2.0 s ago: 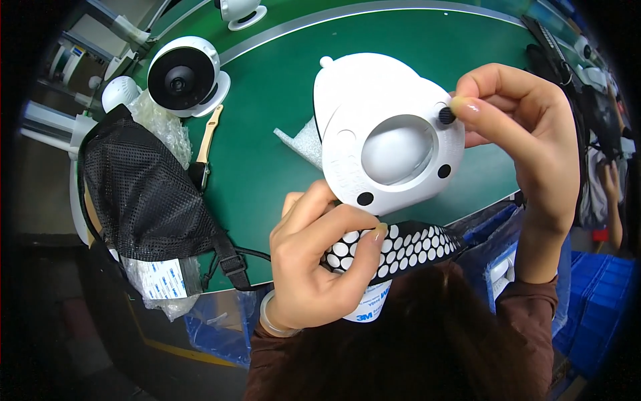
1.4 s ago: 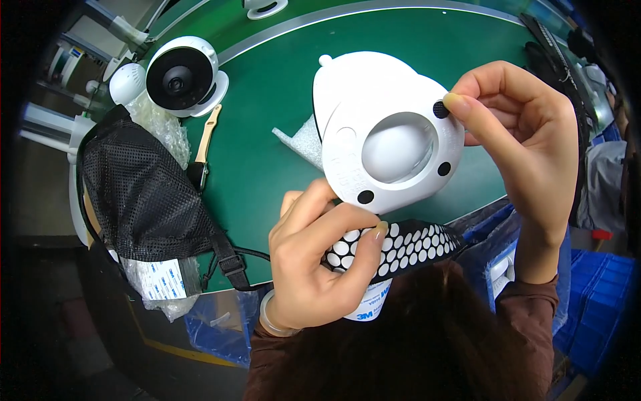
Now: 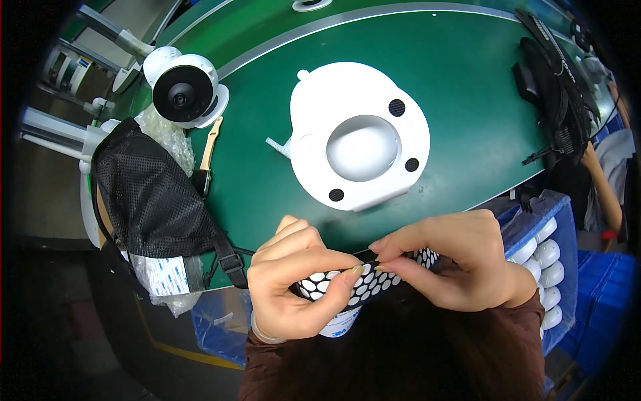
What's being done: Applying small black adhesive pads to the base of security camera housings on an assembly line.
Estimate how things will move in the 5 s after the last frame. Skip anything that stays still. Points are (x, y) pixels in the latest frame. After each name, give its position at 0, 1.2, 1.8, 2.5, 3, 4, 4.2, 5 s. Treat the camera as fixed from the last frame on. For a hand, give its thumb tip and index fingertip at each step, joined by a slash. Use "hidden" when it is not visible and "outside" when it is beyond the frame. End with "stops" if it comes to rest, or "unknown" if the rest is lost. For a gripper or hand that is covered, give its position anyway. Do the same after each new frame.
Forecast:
white security camera housing: (359, 135) (361, 131) (371, 133) outside outside outside stops
white security camera housing: (160, 63) (160, 63) (160, 63) (160, 63) (160, 63) outside (412, 97) (368, 119)
black strip of adhesive pads: (369, 281) (378, 247) (377, 246) (364, 250) (374, 248) (363, 251) (369, 252) (385, 255)
left hand: (351, 272)/(352, 265) (366, 231)/(363, 222) (362, 231)/(359, 223) (308, 236)/(309, 231) (312, 246)/(314, 242) (311, 242)/(312, 236) (340, 235)/(341, 227) (339, 250)/(335, 246)
right hand: (388, 266)/(389, 253) (363, 133)/(361, 133) (343, 134)/(329, 94) outside (388, 4)/(371, 4) outside (387, 43)/(379, 60) (391, 76)/(389, 38)

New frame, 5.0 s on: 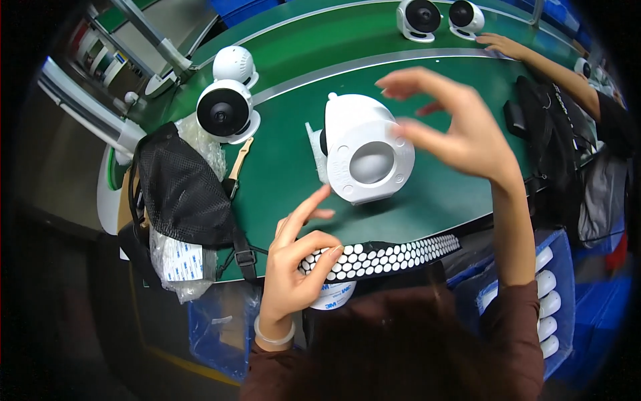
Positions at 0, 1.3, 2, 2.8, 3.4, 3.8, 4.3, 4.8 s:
black strip of adhesive pads: (376, 259) (373, 264) (374, 259) (371, 239) (370, 235) (372, 235) (356, 276) (364, 268)
left hand: (338, 251)/(335, 248) (352, 249)/(354, 249) (353, 247)/(356, 244) (358, 224)/(358, 221) (360, 216)/(361, 213) (360, 218)/(362, 216) (339, 266)/(339, 256) (341, 248)/(343, 250)
right hand: (382, 117)/(385, 88) (378, 253)/(381, 238) (381, 244)/(386, 235) (379, 188)/(376, 180) (374, 186)/(374, 179) (374, 185)/(375, 181) (379, 267)/(378, 251) (377, 254)/(381, 241)

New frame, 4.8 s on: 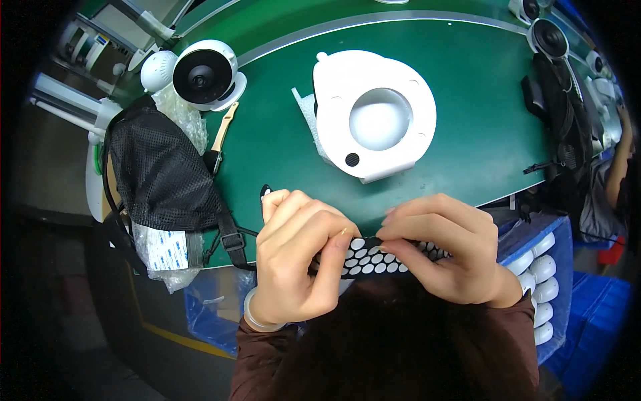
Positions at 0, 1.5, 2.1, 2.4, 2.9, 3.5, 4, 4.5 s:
black strip of adhesive pads: (371, 259) (385, 225) (382, 223) (382, 242) (368, 264) (369, 255) (369, 247) (380, 231)
left hand: (344, 233)/(346, 237) (349, 209)/(351, 202) (354, 205)/(356, 195) (344, 229)/(349, 219) (346, 251)/(347, 245) (354, 239)/(352, 236) (352, 227)/(350, 226) (349, 211)/(345, 204)
right hand: (386, 240)/(392, 226) (430, 139)/(431, 137) (431, 141)/(436, 138) (450, 180)/(443, 163) (382, 254)/(378, 238) (391, 243)/(390, 229) (382, 228)/(386, 219) (451, 122)/(449, 114)

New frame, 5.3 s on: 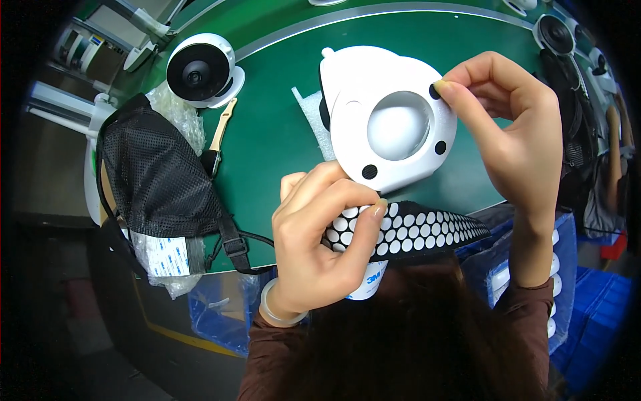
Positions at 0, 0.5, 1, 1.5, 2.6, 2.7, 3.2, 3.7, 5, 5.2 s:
white security camera housing: (388, 118) (385, 122) (394, 123) (394, 123) (394, 117) (391, 119) (387, 117) (401, 109) outside outside
black strip of adhesive pads: (396, 230) (394, 234) (379, 256) (391, 263) (401, 219) (396, 217) (390, 215) (410, 221) (380, 207) (387, 205)
small black adhesive pad: (435, 91) (444, 96) (453, 101) (453, 101) (453, 101) (453, 101) (453, 101) (453, 101) hidden hidden
small black adhesive pad: hidden hidden hidden hidden (389, 131) (369, 116) (364, 116) (381, 51) hidden hidden
left hand: (372, 210)/(370, 208) (362, 215)/(361, 212) (358, 260)/(366, 246) (370, 250)/(378, 246) (371, 201)/(368, 199) (370, 196)/(367, 196) (376, 194)/(370, 196) (337, 204)/(335, 202) (303, 203)/(302, 200) (303, 197)/(302, 194)
right hand: (447, 85)/(447, 87) (435, 100)/(422, 94) (409, 254)/(410, 241) (409, 247)/(416, 240) (419, 126)/(423, 113) (394, 114)/(399, 103) (395, 104)/(402, 98) (379, 33)/(377, 55) (321, 30)/(314, 25) (405, 84)/(423, 66)

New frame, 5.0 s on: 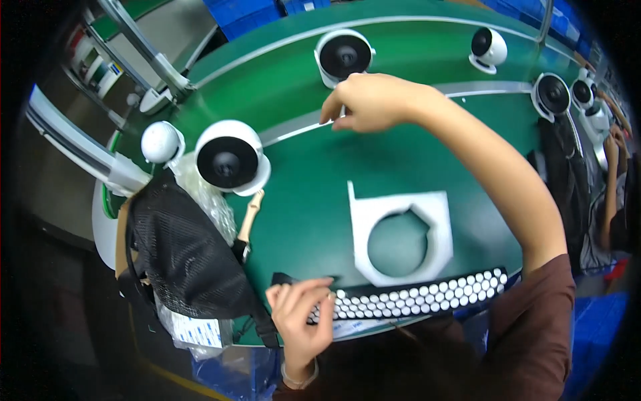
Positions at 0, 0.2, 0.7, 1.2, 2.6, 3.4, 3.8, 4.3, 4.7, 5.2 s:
white security camera housing: (162, 142) (162, 142) (162, 142) (162, 142) (162, 142) (162, 142) (162, 142) (162, 142) (276, 70) (385, 197)
black strip of adhesive pads: (396, 301) (401, 299) (394, 310) (395, 295) (395, 292) (392, 288) (386, 287) (380, 285) (370, 291) (374, 288)
white foam holder ring: (401, 238) (401, 238) (389, 239) (333, 212) stops
left hand: (330, 296)/(330, 294) (331, 292)/(331, 291) (333, 307)/(333, 309) (338, 290)/(338, 288) (366, 290)/(362, 286) (373, 287)/(368, 287) (351, 289)/(345, 289) (358, 285)/(352, 282) stops
right hand: (349, 127)/(341, 118) (423, 194)/(440, 175) (421, 223)/(431, 180) (425, 268)/(415, 223) (455, 273)/(450, 267) (443, 276)/(440, 266) (463, 267)/(461, 259) (339, 106)/(325, 57) (293, 86)/(292, 41) (377, 163)/(377, 140)

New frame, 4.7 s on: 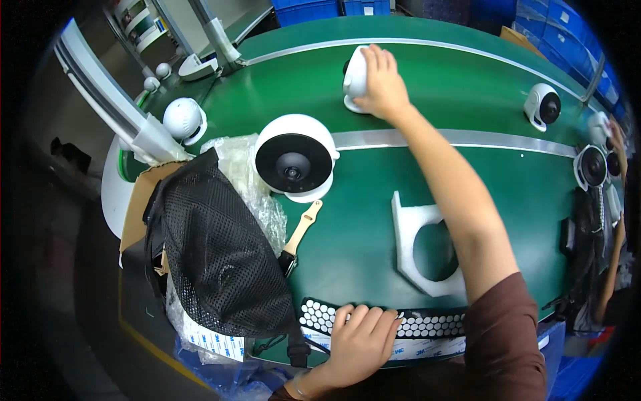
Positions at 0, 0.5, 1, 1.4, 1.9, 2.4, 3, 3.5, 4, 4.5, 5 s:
white security camera housing: (360, 78) (452, 239) (455, 262) (455, 262) (455, 262) (455, 262) (459, 261) (462, 261) (464, 266) (464, 278) (464, 278)
black strip of adhesive pads: (406, 323) (413, 322) (426, 328) (438, 350) (436, 351) (435, 347) (435, 331) (434, 329) (436, 329) (420, 345) (431, 355)
left hand: (397, 321)/(392, 316) (396, 321)/(394, 318) (407, 323)/(403, 324) (420, 345)/(424, 340) (425, 339)/(427, 341) (423, 337)/(425, 339) (422, 322)/(423, 320) (423, 320)/(423, 318) (426, 320)/(426, 318) (395, 344)/(399, 342) (415, 342)/(422, 345)
right hand: (356, 96)/(367, 49) (450, 208)/(442, 178) (474, 221)/(472, 196) (453, 342)/(458, 338) (453, 338)/(456, 338) (453, 333)/(455, 334) (452, 305)/(456, 303) (450, 299)/(455, 298) (452, 299)/(456, 295) (458, 330)/(461, 319) (452, 344)/(455, 342)

